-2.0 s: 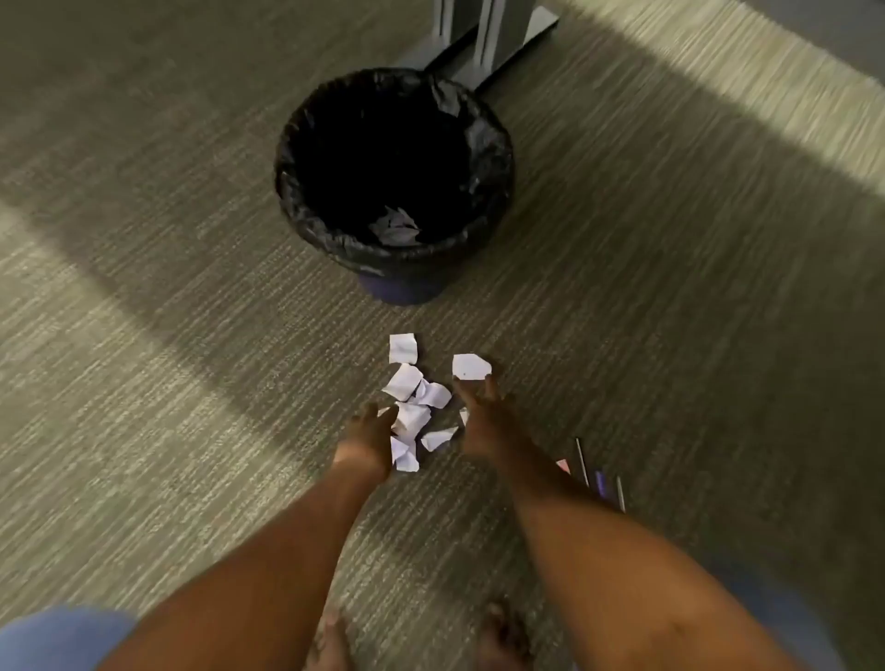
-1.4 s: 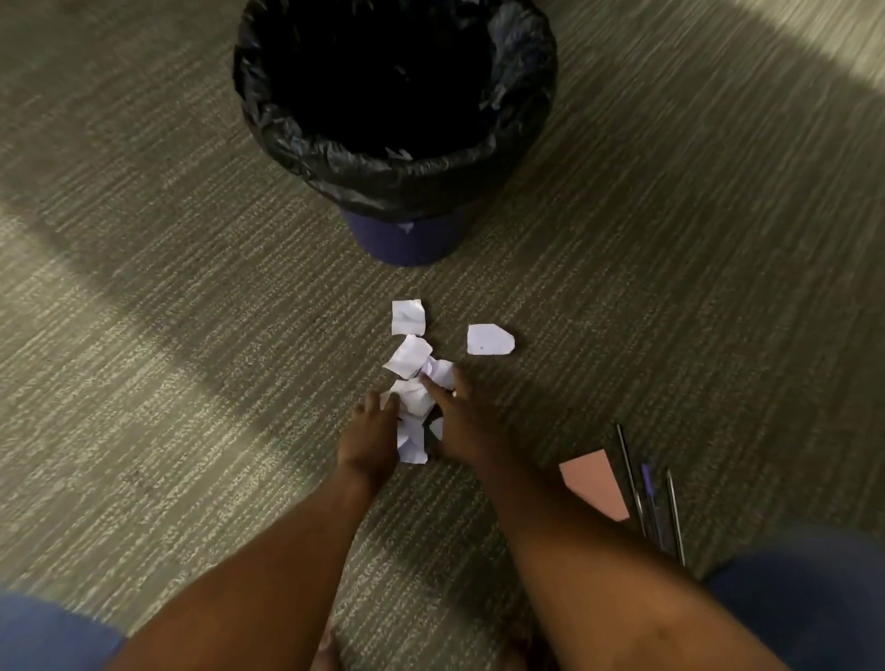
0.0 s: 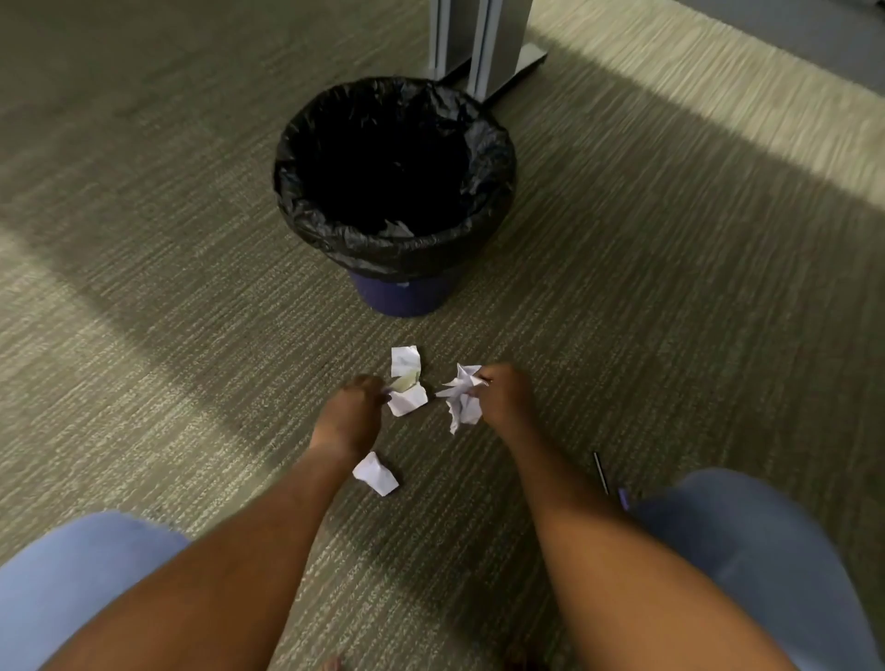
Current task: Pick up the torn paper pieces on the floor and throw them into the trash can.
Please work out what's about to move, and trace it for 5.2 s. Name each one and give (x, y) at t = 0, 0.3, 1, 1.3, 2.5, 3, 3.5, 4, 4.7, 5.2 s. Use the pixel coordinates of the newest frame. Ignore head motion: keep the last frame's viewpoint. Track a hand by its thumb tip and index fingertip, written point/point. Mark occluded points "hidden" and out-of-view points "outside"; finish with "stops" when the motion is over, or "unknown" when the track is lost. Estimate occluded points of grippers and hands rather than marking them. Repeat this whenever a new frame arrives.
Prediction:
pointed white paper scrap: (477, 378) (477, 378) (477, 378) (477, 378) (477, 378) (477, 378) (477, 378) (477, 378) (471, 378) (450, 409)
bunch of torn white paper: (463, 396) (447, 393) (454, 395) (472, 388) (427, 148) (451, 172) hidden hidden hidden hidden
bunch of torn white paper: (400, 383) (383, 368) (423, 386) (408, 389) (370, 138) (361, 164) hidden hidden hidden hidden
left hand: (379, 392)/(383, 394) (386, 378)/(381, 380) (434, 396)/(429, 397) (391, 386)/(397, 378) (370, 150)/(358, 145) (349, 181)/(343, 170) (345, 175)/(342, 145) (363, 260)/(364, 255) (396, 472)/(378, 439) (385, 467)/(379, 450)
right hand: (474, 387)/(474, 376) (461, 383)/(464, 376) (462, 396)/(462, 389) (471, 390)/(484, 385) (437, 144)/(450, 153) (455, 189)/(446, 199) (478, 182)/(485, 153) (533, 287)/(538, 275) (448, 403)/(463, 366) (423, 441)/(440, 405)

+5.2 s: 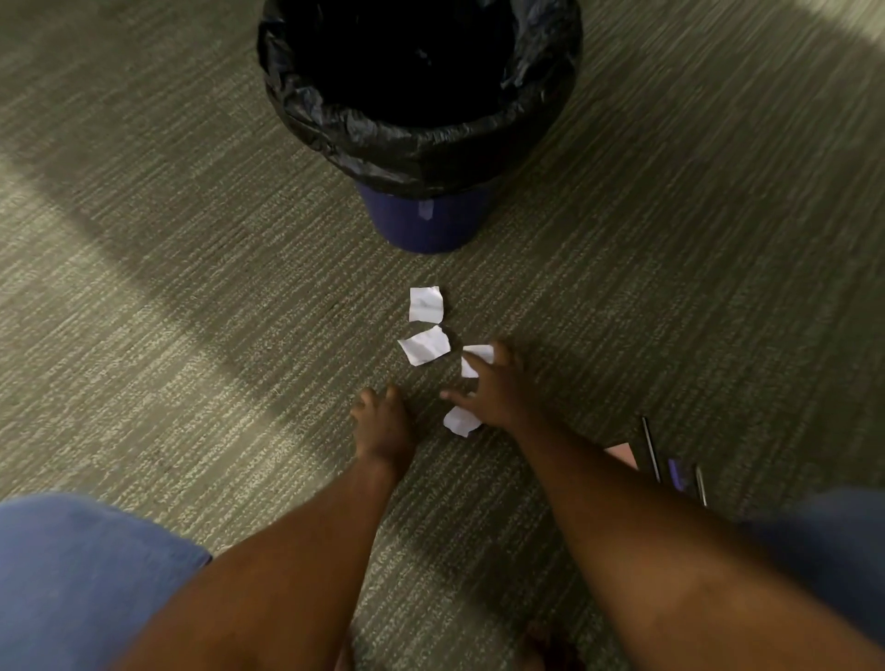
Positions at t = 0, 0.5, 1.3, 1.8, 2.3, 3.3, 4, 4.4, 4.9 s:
square white paper scrap: (426, 304) (426, 304) (426, 304) (426, 304) (426, 304) (426, 304) (411, 307) (411, 303) (524, 240)
creased white paper scrap: (425, 346) (425, 346) (425, 346) (425, 346) (425, 346) (427, 343) (413, 359) (375, 345) (414, 244)
pointed white paper scrap: (476, 360) (458, 388) (590, 148) outside hidden hidden hidden hidden hidden
wrinkled white paper scrap: (462, 421) (459, 424) (559, 177) outside hidden hidden hidden hidden hidden
salmon-pink sticky note pad: (622, 457) (622, 457) (622, 457) (622, 457) (622, 457) (427, 338) (531, 407) (614, 461) (614, 461)
left hand: (400, 421)/(393, 401) (402, 413)/(401, 407) (469, 263)/(453, 264) (452, 6)/(430, 31) outside/(396, 15) (418, 349)/(398, 355) (400, 361)/(391, 363) (363, 355)/(361, 359) (405, 258)/(396, 272)
right hand: (444, 394)/(464, 355) (459, 421)/(465, 399) (566, 191)/(571, 189) outside outside (435, 304)/(430, 262) (429, 327)/(438, 283) (409, 325)/(436, 285) (516, 255)/(529, 250)

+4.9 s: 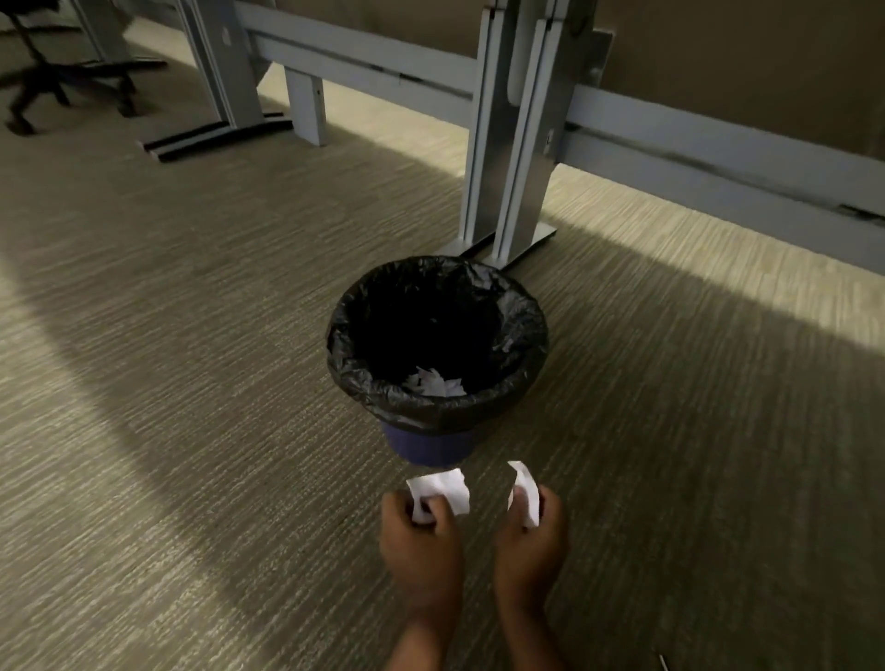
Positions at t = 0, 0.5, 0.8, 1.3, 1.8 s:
square white paper scrap: (526, 493) (485, 304) hidden hidden hidden
creased white paper scrap: (438, 493) (447, 310) hidden hidden hidden
left hand: (427, 496)/(422, 515) (427, 312)/(429, 318) (440, 339)/(431, 330) (474, 373)/(478, 373) (539, 469)/(535, 469)
right hand: (517, 491)/(527, 485) (473, 309)/(483, 315) (488, 326)/(492, 323) (545, 375)/(542, 367) (579, 459)/(576, 446)

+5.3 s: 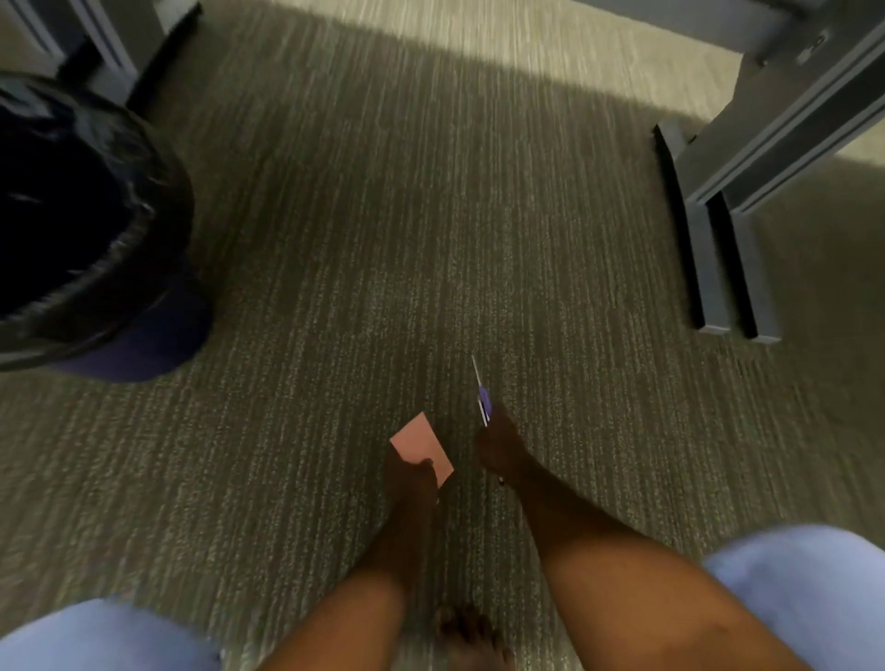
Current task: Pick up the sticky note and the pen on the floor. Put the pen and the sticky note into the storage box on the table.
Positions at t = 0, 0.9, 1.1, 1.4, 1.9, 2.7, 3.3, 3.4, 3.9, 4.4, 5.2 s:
purple pen: (485, 410) outside hidden hidden hidden hidden hidden hidden hidden hidden hidden
right hand: (481, 430)/(481, 396) outside unknown

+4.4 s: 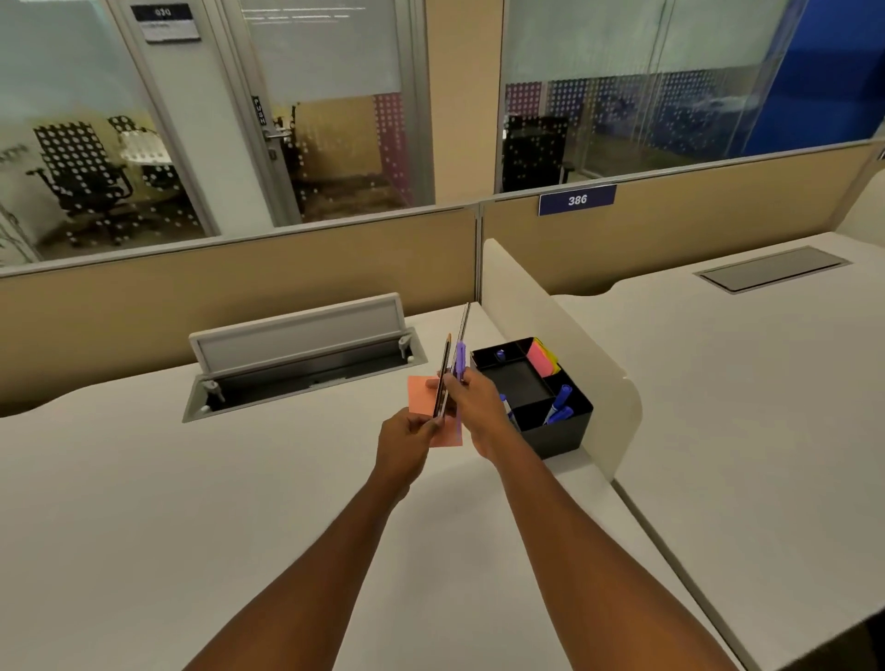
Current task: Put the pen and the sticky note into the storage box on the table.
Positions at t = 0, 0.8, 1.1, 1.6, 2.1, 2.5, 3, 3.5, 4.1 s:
purple pen: (459, 368) (491, 351) (517, 297) (505, 304) (489, 327) (484, 342) (487, 345) (510, 317) (540, 296)
pair of dark pencils: (448, 371) (474, 349) (501, 301) (487, 304) (476, 324) (474, 322) (472, 324) (462, 323) (462, 323)
salmon-pink sticky note pad: (431, 408) (449, 392) (431, 379) (418, 379) (417, 381) (416, 386) (418, 386) (423, 382) (425, 384)
left hand: (438, 416)/(440, 417) (455, 400)/(448, 397) (450, 393)/(435, 393) (419, 395)/(421, 391) (416, 397)/(420, 389) (413, 401)/(418, 394) (415, 402)/(420, 394) (421, 399)/(424, 391) (424, 401)/(427, 391)
right hand: (445, 373)/(441, 377) (466, 346)/(469, 353) (499, 301)/(499, 312) (489, 309)/(494, 318) (480, 334)/(487, 342) (480, 349)/(491, 348) (482, 355)/(493, 352) (496, 315)/(505, 333) (538, 296)/(534, 300)

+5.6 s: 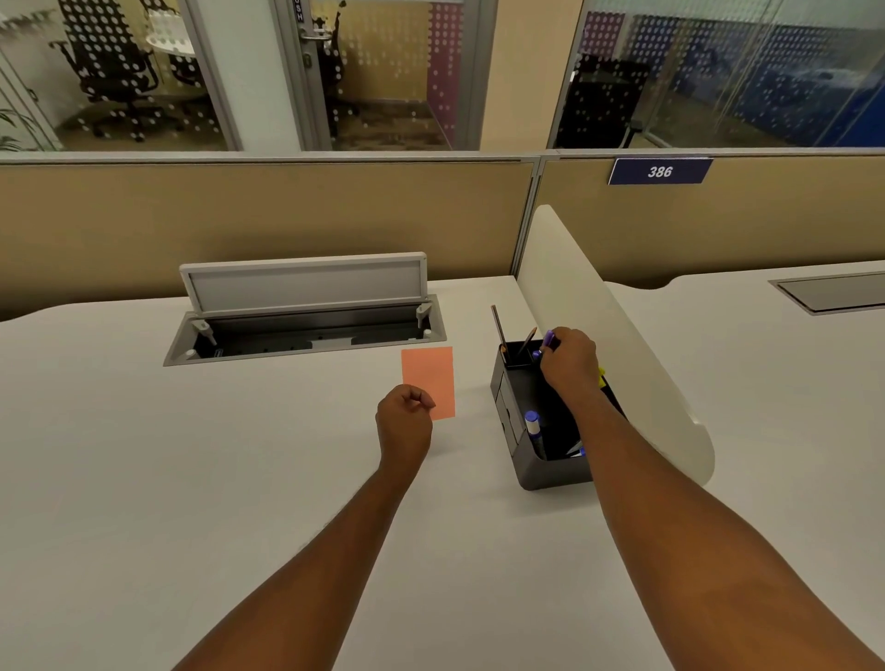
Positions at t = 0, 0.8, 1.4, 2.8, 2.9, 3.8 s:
salmon-pink sticky note pad: (429, 380) (445, 371) (491, 360) (584, 352) (581, 352) (577, 358)
small white eraser: hidden hidden (449, 386) (417, 395) (413, 394) (402, 399)
left hand: (413, 414)/(431, 406) (425, 397)/(445, 393) (465, 379)/(473, 376) (426, 392)/(429, 382) (424, 393)/(427, 384) (413, 396)/(413, 386)
right hand: (548, 349)/(552, 343) (518, 331)/(523, 320) (516, 336)/(513, 327) (593, 360)/(604, 351) (589, 360)/(602, 351) (587, 376)/(601, 359)

